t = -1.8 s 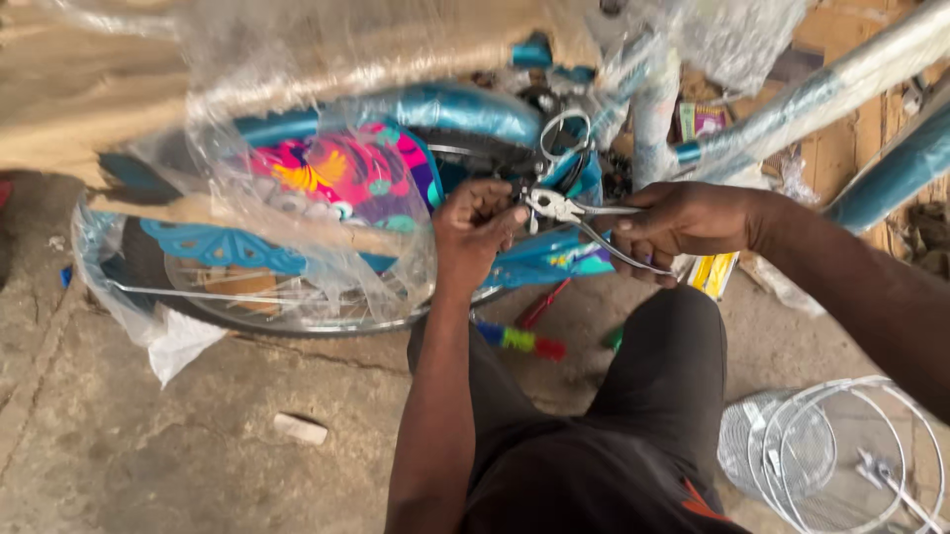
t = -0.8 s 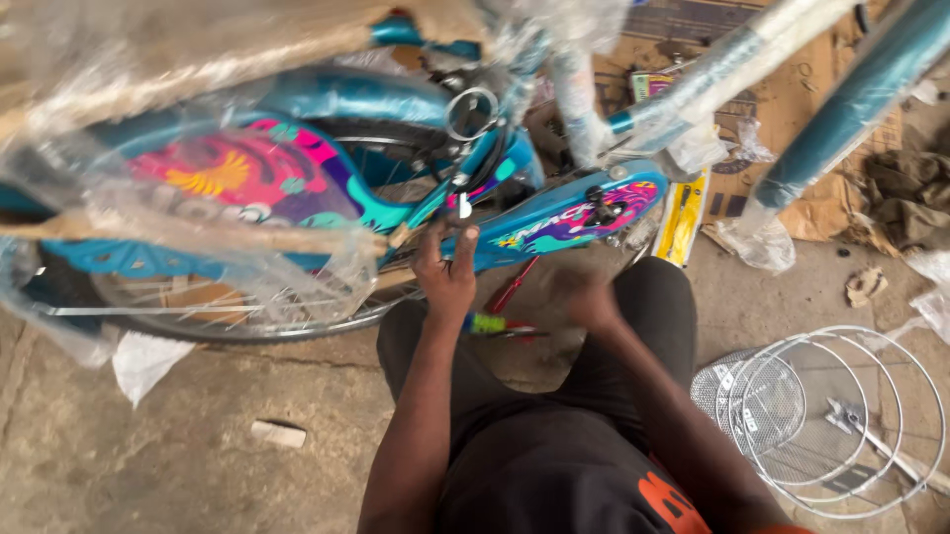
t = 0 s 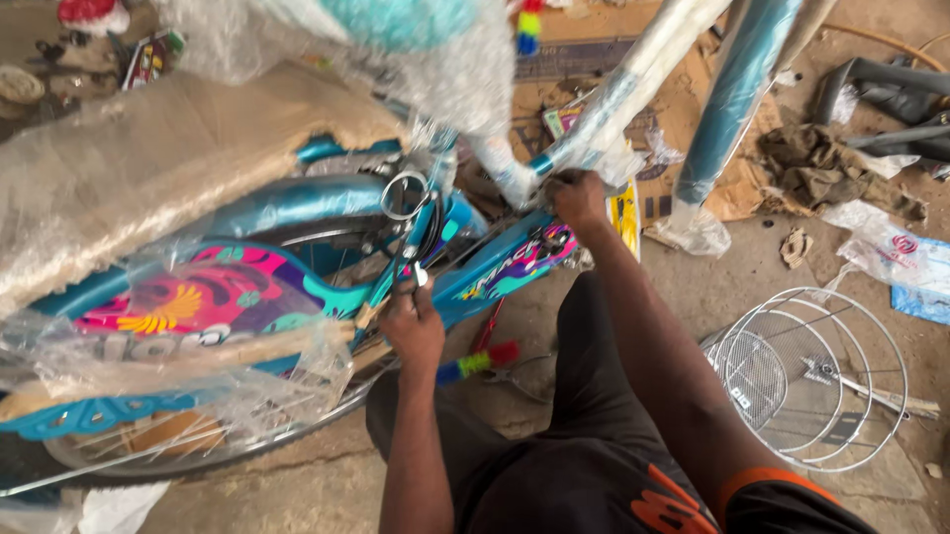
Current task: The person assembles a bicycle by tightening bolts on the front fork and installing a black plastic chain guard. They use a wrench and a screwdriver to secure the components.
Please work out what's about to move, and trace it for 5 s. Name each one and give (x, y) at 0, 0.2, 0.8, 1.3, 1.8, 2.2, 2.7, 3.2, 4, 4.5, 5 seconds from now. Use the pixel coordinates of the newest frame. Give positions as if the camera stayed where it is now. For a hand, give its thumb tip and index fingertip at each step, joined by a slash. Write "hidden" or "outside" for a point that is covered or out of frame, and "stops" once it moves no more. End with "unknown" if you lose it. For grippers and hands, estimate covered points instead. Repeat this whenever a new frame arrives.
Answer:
long green-handled screwdriver: (554, 338) (554, 338) (554, 338) (554, 338) (554, 338) (554, 338) (554, 338) (589, 251) (551, 340) (488, 317) (475, 311)
small clear plastic bag: hidden hidden hidden hidden hidden hidden (622, 276) (622, 276) (626, 441) (577, 433) (569, 422)
left hand: (426, 277)/(424, 277) (416, 276)/(416, 270) (372, 285)/(362, 272) (411, 282)/(361, 271) (421, 262)/(378, 260) (433, 264)/(380, 256) (442, 239)/(401, 233) (438, 235)/(391, 233) (437, 252)/(404, 238) (442, 246)/(403, 238) (440, 244)/(404, 240)
right hand: (554, 178)/(551, 180) (544, 182)/(543, 183) (521, 103)/(521, 104) (479, 91)/(480, 91) (515, 123)/(513, 118) (548, 323)/(546, 323) (530, 298)/(525, 275) (574, 299)/(584, 301) (639, 408)/(616, 397) (571, 368)/(538, 381) (542, 373)/(516, 361)

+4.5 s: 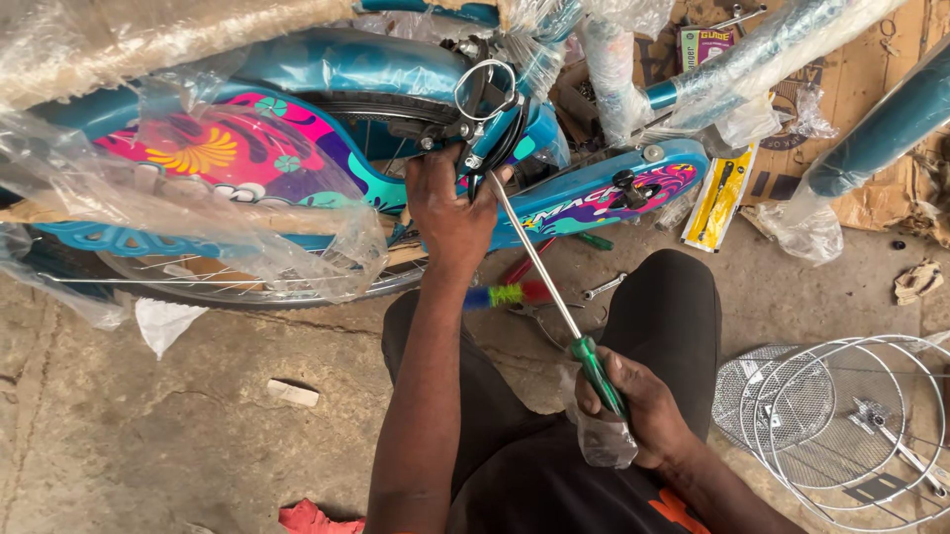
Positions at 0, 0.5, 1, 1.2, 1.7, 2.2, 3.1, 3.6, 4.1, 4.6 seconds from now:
long green-handled screwdriver: (564, 314) (553, 287) (552, 291) (545, 286) (502, 374) stops
small clear plastic bag: (598, 427) (591, 408) (580, 408) (567, 398) (544, 357) stops
left hand: (510, 172)/(466, 150) (508, 169)/(467, 153) (511, 171)/(463, 150) (506, 172)/(461, 151) (480, 199)/(441, 151) (468, 196)/(440, 158) (493, 206)/(435, 158) (424, 205)/(420, 167) (458, 195)/(411, 170) (499, 192)/(441, 162)
right hand: (615, 356)/(572, 355) (579, 350)/(553, 325) (559, 354)/(564, 323) (564, 354)/(554, 349) (594, 121)/(584, 105) outside outside (492, 181)/(502, 156) outside outside

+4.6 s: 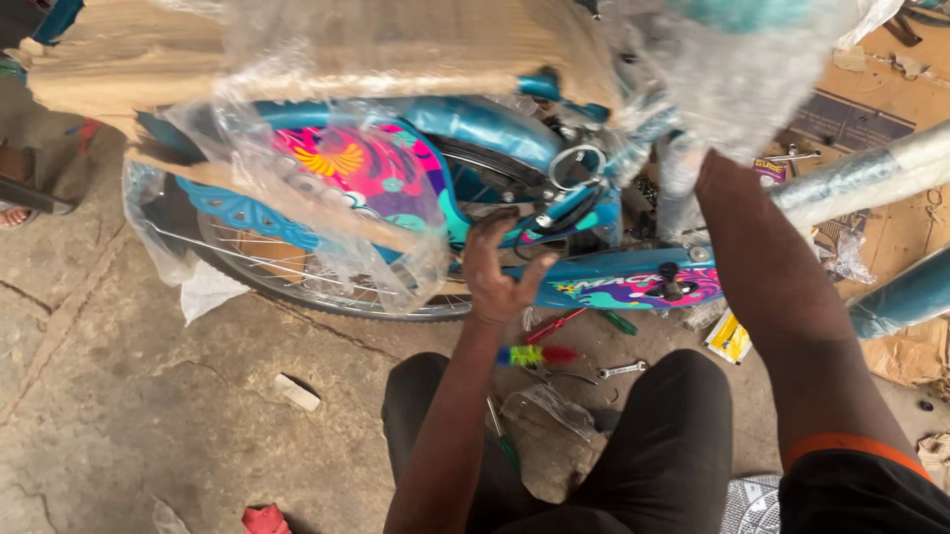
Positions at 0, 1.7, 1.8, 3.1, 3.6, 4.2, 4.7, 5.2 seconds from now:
round black pedal with orange reflectors: hidden hidden hidden hidden (727, 324) (788, 294) (855, 325) (837, 336)
black crank arm: (669, 282) (674, 323) (689, 312) hidden hidden hidden hidden hidden
left hand: (553, 255)/(511, 220) (550, 274)/(524, 275) (613, 293)/(593, 284) (786, 294)/(781, 288) (776, 269)/(779, 276) (782, 286)/(775, 285) (822, 299)/(815, 276) (803, 293)/(792, 288)
right hand: (691, 100)/(691, 100) (711, 318)/(704, 312) (744, 306)/(740, 312) (642, 310)/(650, 288) (733, 340)/(703, 325) (799, 306)/(768, 302) (832, 368)/(836, 336) (832, 348)/(837, 319)

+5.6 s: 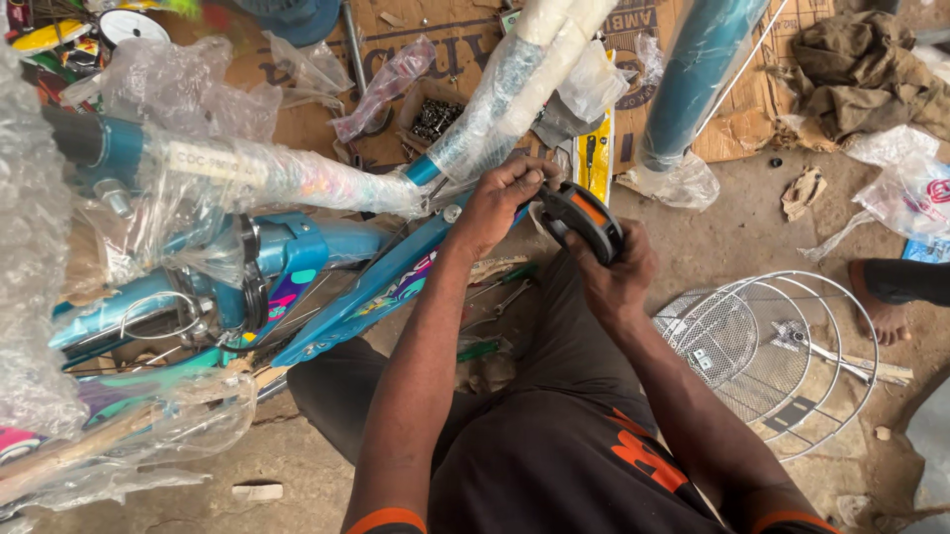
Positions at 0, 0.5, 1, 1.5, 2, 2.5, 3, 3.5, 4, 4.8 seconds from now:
round black pedal with orange reflectors: (580, 223) (582, 226) (571, 218) (577, 222) (583, 222) (551, 230) (589, 297) (601, 291) (610, 291) (586, 228)
left hand: (540, 175)/(555, 172) (551, 186)/(560, 176) (538, 181)/(552, 168) (552, 189)/(560, 177) (553, 178)/(562, 167) (520, 160)/(540, 155) (574, 316)/(590, 284) (620, 334)/(600, 304) (637, 343)/(601, 315) (527, 176)/(541, 164)
right hand: (573, 235)/(605, 229) (572, 233)/(601, 228) (564, 231)/(598, 182) (598, 220)/(573, 199) (566, 247)/(589, 212) (549, 254)/(546, 230) (595, 273)/(562, 250) (608, 280)/(588, 270) (596, 284)/(586, 280) (576, 245)/(591, 219)

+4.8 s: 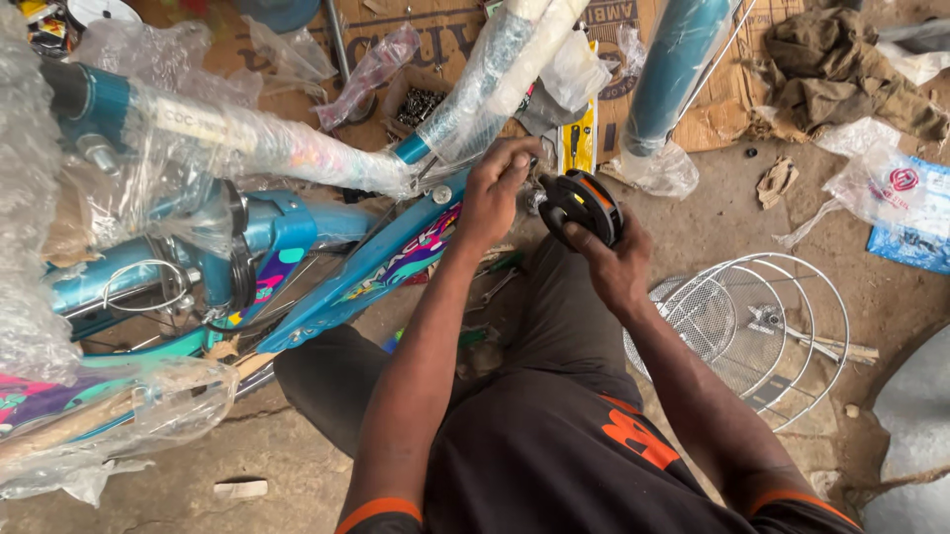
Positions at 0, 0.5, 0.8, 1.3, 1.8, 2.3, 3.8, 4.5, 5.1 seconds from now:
round black pedal with orange reflectors: (582, 211) (573, 206) (573, 202) (570, 204) (567, 200) (570, 200) (573, 204) (598, 197) (582, 228)
left hand: (524, 157)/(537, 147) (541, 175)/(554, 156) (548, 169)/(551, 168) (544, 165)/(550, 160) (551, 159)/(552, 159) (547, 163)/(545, 162) (559, 155)/(550, 149) (570, 159)/(574, 146) (548, 188)/(546, 177)
right hand: (572, 227)/(587, 202) (562, 224)/(584, 212) (567, 217)/(578, 196) (562, 218)/(579, 186) (562, 212)/(572, 193) (561, 212)/(576, 184) (610, 188)/(587, 181) (631, 213)/(613, 195) (584, 210)/(564, 202)

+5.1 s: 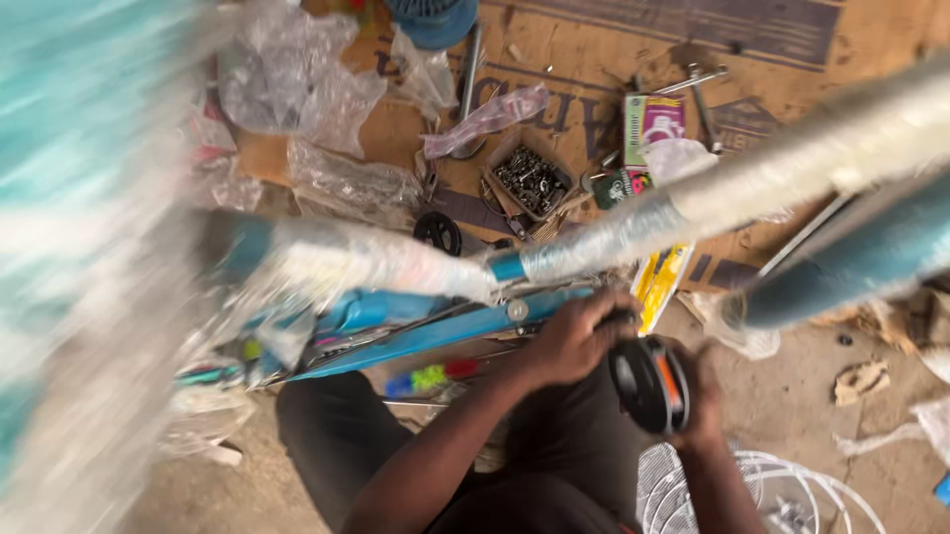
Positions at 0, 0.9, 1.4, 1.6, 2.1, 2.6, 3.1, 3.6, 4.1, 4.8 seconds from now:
round black pedal with orange reflectors: (650, 384) (666, 368) (675, 359) (675, 359) (616, 373) (544, 390) (504, 368) (637, 355) (493, 400) (513, 381)
long steel wrench: hidden (553, 230) (603, 270) (627, 289) (746, 349) (610, 344) (698, 339) (808, 333) (698, 334) (587, 334)
black crank arm: hidden hidden hidden hidden hidden (533, 341) (525, 305) (509, 325) (481, 359) (492, 349)
left hand: (633, 331)/(635, 315) (673, 320)/(668, 299) (612, 341)/(608, 326) (607, 349)/(635, 332) (621, 376)/(623, 342) (536, 401)/(543, 362) (508, 359)/(492, 343) (632, 363)/(642, 340) (483, 395)/(500, 378) (502, 385)/(509, 363)
right hand: (659, 360)/(640, 332) (502, 253)/(494, 225) (600, 298)/(589, 289) (648, 352)/(642, 343) (766, 366)/(775, 337) (641, 346)/(616, 313) (552, 349)/(554, 335) (755, 340)/(775, 337) (524, 355)/(533, 337) (613, 357)/(642, 326)

